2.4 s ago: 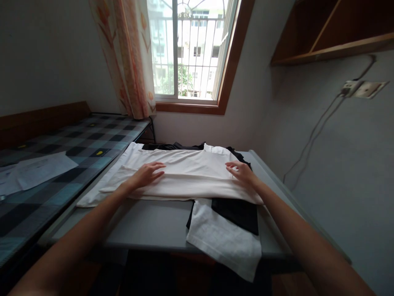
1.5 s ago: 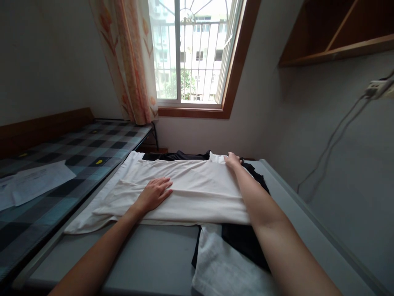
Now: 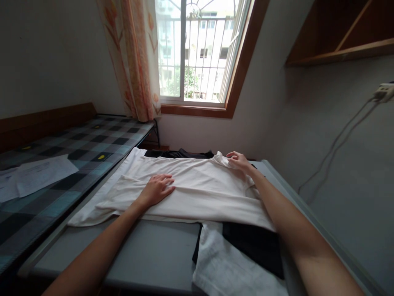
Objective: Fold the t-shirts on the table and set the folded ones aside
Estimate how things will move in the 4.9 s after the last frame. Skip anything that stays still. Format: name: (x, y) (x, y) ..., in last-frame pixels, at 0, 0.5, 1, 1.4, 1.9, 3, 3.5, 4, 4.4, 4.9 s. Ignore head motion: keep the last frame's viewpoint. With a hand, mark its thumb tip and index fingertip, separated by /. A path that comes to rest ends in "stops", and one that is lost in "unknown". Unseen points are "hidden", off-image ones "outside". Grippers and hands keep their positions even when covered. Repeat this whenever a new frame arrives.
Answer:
cream white t-shirt: (188, 188) (187, 188) (188, 188) (187, 188) (187, 188) (183, 185) (180, 182) (181, 184) (181, 184) (188, 189)
left hand: (174, 187)/(174, 182) (174, 187)/(174, 182) (174, 187)/(175, 182) (174, 187)/(175, 182) (174, 188)/(175, 182) (213, 168)/(217, 165) (211, 166)/(214, 166) (217, 174)/(218, 168) (220, 177)/(219, 168) (197, 164)/(198, 161)
right hand: (228, 158)/(227, 157) (225, 161)/(229, 159) (230, 153)/(230, 151) (230, 179)/(232, 179) (238, 169)/(241, 165) (243, 170)/(237, 168) (242, 171)/(238, 168) (222, 176)/(222, 168) (220, 177)/(221, 168) (235, 169)/(233, 164)

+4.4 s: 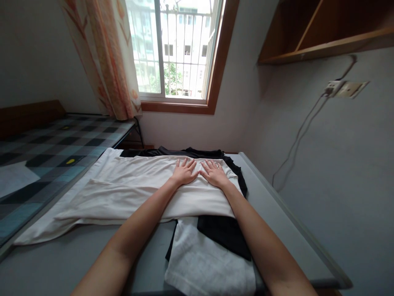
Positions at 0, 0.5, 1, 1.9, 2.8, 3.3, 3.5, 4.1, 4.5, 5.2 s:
cream white t-shirt: (159, 183) (167, 187) (168, 186) (165, 185) (165, 192) (164, 192) (165, 191) (164, 194) stops
left hand: (199, 172)/(198, 163) (176, 160)/(177, 158) (135, 159)/(138, 156) (107, 157)/(111, 157) (100, 187)/(103, 185) (102, 184)/(106, 181) (101, 182)/(105, 178) (94, 186)/(100, 184) (91, 193)/(98, 193) (103, 186)/(99, 192)
right hand: (199, 171)/(201, 163) (213, 163)/(211, 158) (216, 164)/(213, 159) (223, 160)/(221, 160) (227, 184)/(223, 183) (197, 184)/(191, 182) (196, 183)/(193, 183) (200, 184)/(196, 184) (201, 190)/(196, 191) (229, 187)/(223, 186)

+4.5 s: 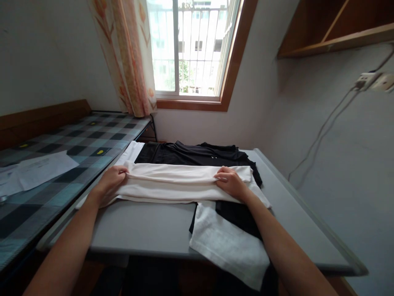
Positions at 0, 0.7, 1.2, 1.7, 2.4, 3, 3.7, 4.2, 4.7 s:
left hand: (125, 176)/(129, 177) (134, 171)/(130, 176) (142, 174)/(139, 177) (145, 175)/(143, 178) (144, 175)/(142, 178) (153, 183)/(154, 168) (142, 173)/(137, 165) (146, 174)/(147, 166) (146, 175)/(148, 168)
right hand: (218, 180)/(213, 181) (244, 179)/(239, 178) (250, 178)/(244, 177) (254, 174)/(247, 171) (238, 175)/(235, 178) (214, 181)/(215, 170) unknown

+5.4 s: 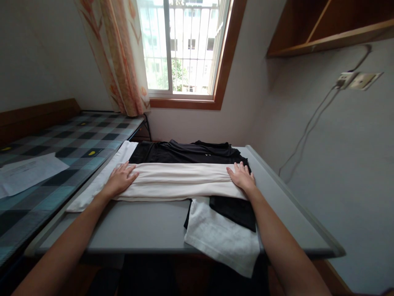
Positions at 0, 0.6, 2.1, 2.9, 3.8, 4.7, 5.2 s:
left hand: (138, 173)/(136, 166) (137, 173)/(136, 167) (137, 174)/(136, 167) (137, 170)/(141, 165) (142, 174)/(145, 171) stops

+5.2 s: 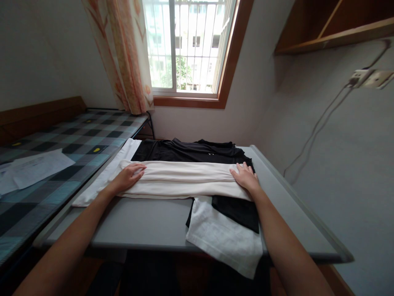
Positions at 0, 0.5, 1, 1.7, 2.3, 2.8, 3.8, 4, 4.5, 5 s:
left hand: (145, 172)/(147, 169) (145, 172)/(147, 169) (145, 172)/(147, 169) (145, 172)/(147, 169) (145, 172)/(148, 169) (145, 172)/(148, 169) (145, 172)/(147, 169) (145, 172)/(147, 168) (145, 172)/(147, 168) (141, 169)/(137, 160)

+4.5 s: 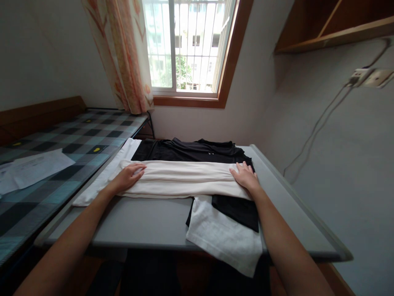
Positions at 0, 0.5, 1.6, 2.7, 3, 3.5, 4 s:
cream white t-shirt: (182, 179) (182, 179) (183, 178) (182, 179) (183, 178) (186, 178) (190, 179)
left hand: (145, 172)/(147, 168) (141, 169)/(137, 160) (126, 166)/(119, 164) (126, 166)/(119, 165) (137, 161)/(132, 161) (168, 170)/(163, 170) (175, 171)/(172, 172)

